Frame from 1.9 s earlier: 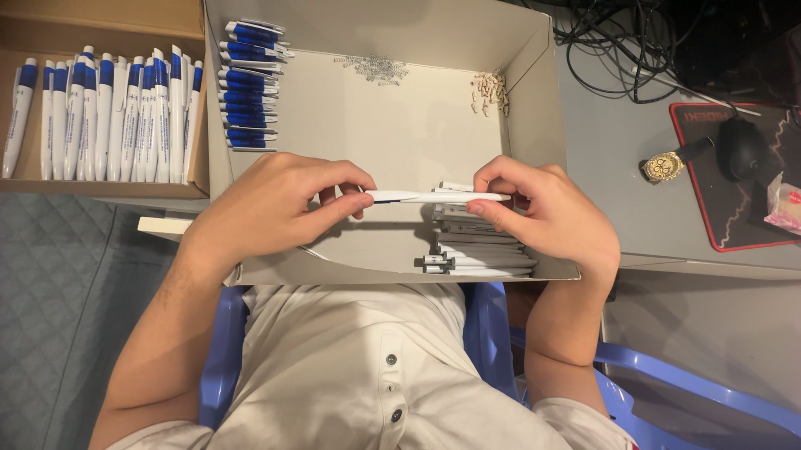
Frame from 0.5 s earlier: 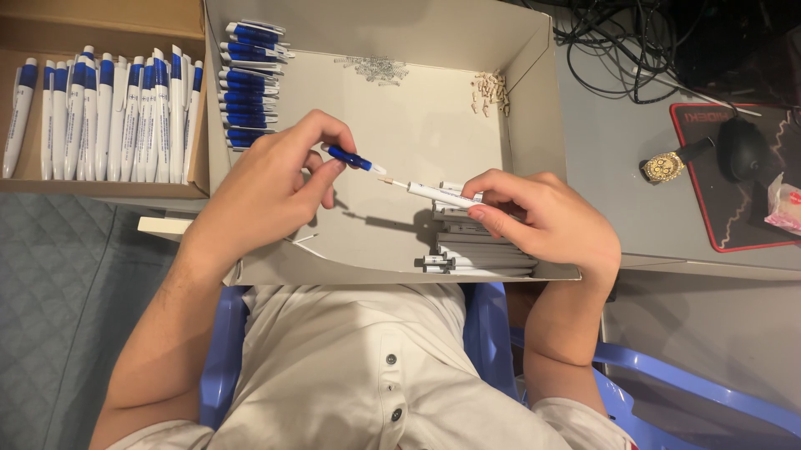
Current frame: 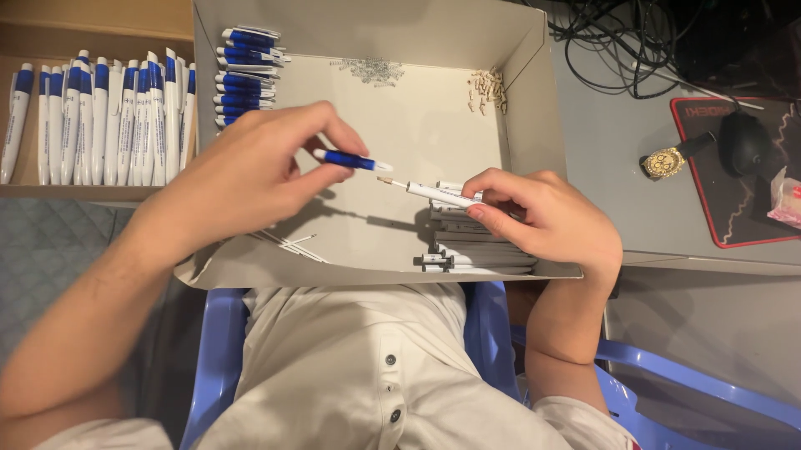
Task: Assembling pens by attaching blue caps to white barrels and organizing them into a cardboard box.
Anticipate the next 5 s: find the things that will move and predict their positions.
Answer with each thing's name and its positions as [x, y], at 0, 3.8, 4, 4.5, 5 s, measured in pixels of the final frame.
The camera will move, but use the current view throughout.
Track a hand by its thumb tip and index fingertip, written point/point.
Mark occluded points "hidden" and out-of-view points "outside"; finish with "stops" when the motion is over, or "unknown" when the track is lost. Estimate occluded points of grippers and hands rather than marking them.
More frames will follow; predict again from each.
white pen barrel: [458, 200] [448, 208] [452, 201] [464, 208] [461, 217]
thin white ink refill: [398, 184] [394, 197] [398, 190] [398, 203] [398, 216]
left hand: [347, 170]/[354, 158] [245, 66]/[230, 64] [351, 181]/[358, 140] [391, 200]/[376, 220] [329, 202]/[323, 232]
right hand: [473, 209]/[470, 203] [472, 215]/[463, 206] [476, 211]/[469, 200] [436, 217]/[429, 195] [422, 220]/[424, 203]

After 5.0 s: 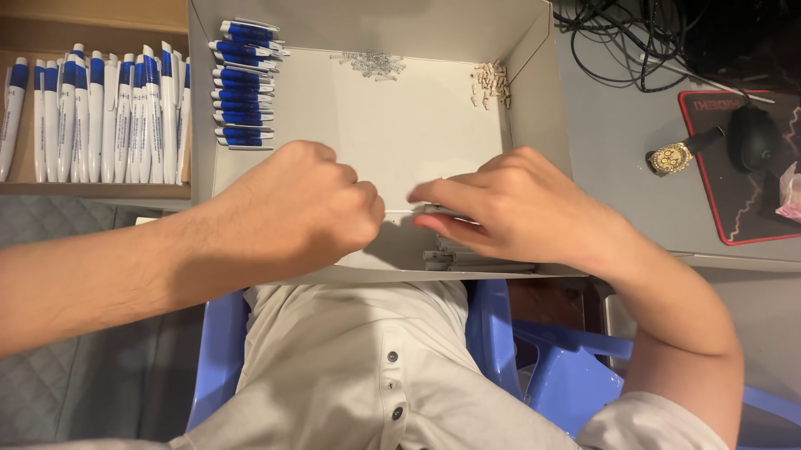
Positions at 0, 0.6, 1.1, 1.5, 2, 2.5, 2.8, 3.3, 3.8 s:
white pen barrel: [461, 214] [474, 221] [470, 215] [474, 207] [480, 199] [476, 186] [465, 184] [469, 185] [481, 199]
thin white ink refill: [397, 212] [389, 214] [382, 208] [355, 201] [343, 225] [331, 249] stops
left hand: [326, 197]/[321, 229] [287, 202]/[287, 230] [346, 223]/[339, 214] [308, 195]/[307, 209] [248, 216]/[257, 227] [353, 202]/[354, 192] [405, 190]/[405, 198] [403, 181]/[407, 194] [376, 111]/[375, 117]
right hand: [421, 217]/[423, 199] [437, 217]/[444, 213] [434, 200]/[448, 207] [440, 193]/[451, 195] [451, 198]/[454, 191] [466, 180]/[428, 160] [450, 184]/[436, 171] [454, 186]/[443, 174] [466, 205]/[456, 195]

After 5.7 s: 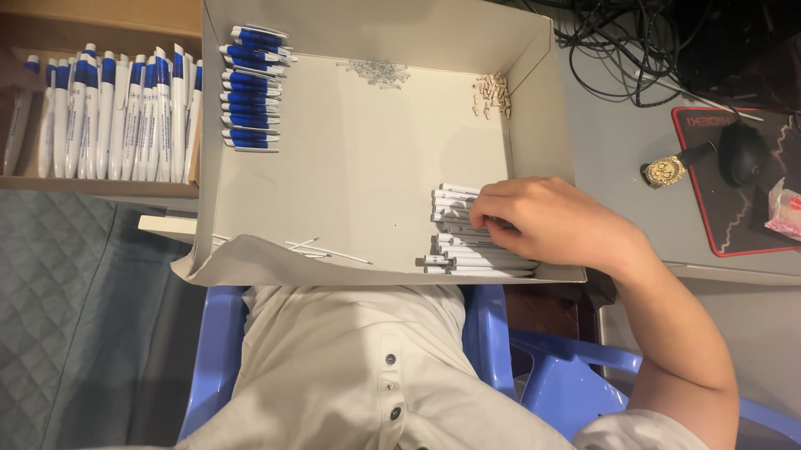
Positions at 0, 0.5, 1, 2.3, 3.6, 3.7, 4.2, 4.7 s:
white pen barrel: [18, 131] hidden hidden [443, 186] [443, 197] [443, 198] stops
blue pen cap with white clip: [31, 69] hidden hidden [368, 184] [374, 195] [374, 197] [373, 202] [372, 206]
right hand: [495, 221]/[489, 230] [498, 223]/[493, 231] [487, 209]/[482, 210] [468, 199]/[457, 181] [481, 188]/[503, 227] [480, 188]/[506, 227] [478, 195]/[499, 225] [479, 196]/[497, 226]

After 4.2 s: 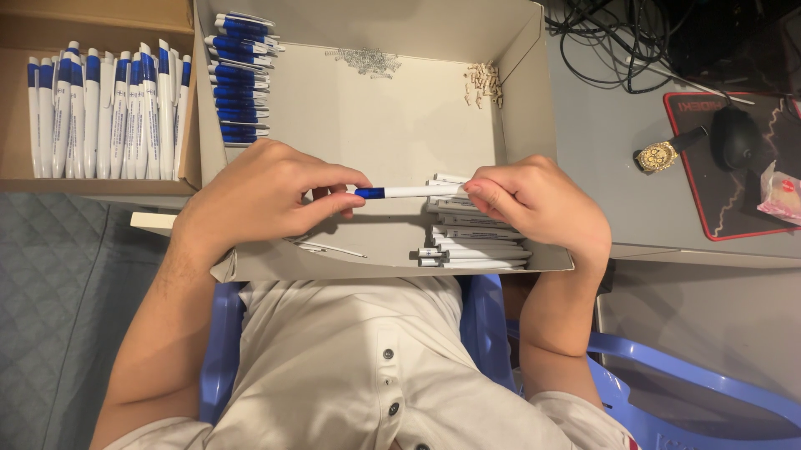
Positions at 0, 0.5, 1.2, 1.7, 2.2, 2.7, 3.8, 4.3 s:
right hand: [473, 182]/[495, 213] [474, 184]/[493, 214] [471, 186]/[485, 212] [472, 183]/[482, 211] [465, 191]/[470, 200] [467, 187]/[467, 196] [463, 192]/[470, 194] [470, 184]/[476, 214]

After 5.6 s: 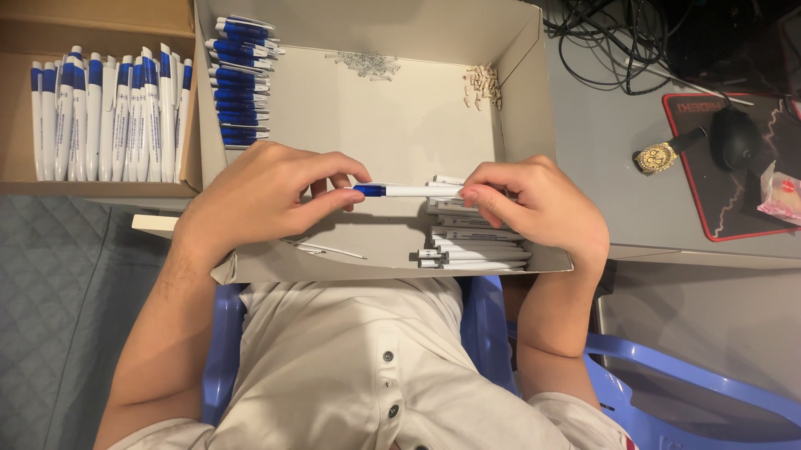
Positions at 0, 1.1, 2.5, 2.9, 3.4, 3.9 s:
white pen barrel: [439, 191] [441, 189] [442, 188] [441, 185] [444, 183] [446, 175]
blue pen cap with white clip: [368, 190] [371, 191] [371, 190] [365, 184] [366, 181] [360, 170]
left hand: [356, 199]/[365, 185] [356, 194]/[359, 195] [347, 182]/[350, 200] [356, 194]/[366, 178] [353, 186]/[361, 174] [352, 181]/[366, 164]
right hand: [468, 191]/[472, 210] [465, 192]/[470, 196] [465, 192]/[468, 191] [472, 183]/[471, 203] [468, 188]/[472, 188] [478, 180]/[475, 184]

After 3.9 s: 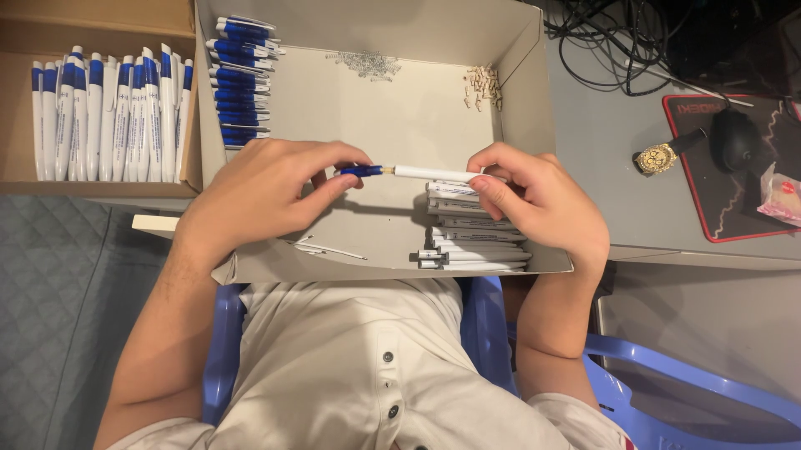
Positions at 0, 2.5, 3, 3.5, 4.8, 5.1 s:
white pen barrel: [447, 175] [441, 199] [450, 187] [465, 197] stops
thin white ink refill: [389, 169] [385, 203] [395, 200] [404, 197] [265, 240] [271, 246]
left hand: [353, 182]/[367, 164] [210, 29]/[227, 38] [398, 189]/[359, 186] [386, 199]/[362, 198] [227, 212]/[214, 219] [297, 186]/[290, 187]
right hand: [478, 181]/[476, 185] [469, 200]/[466, 199] [473, 192]/[473, 192] [469, 202]/[455, 200] [476, 195]/[452, 195] [475, 194]/[452, 197]

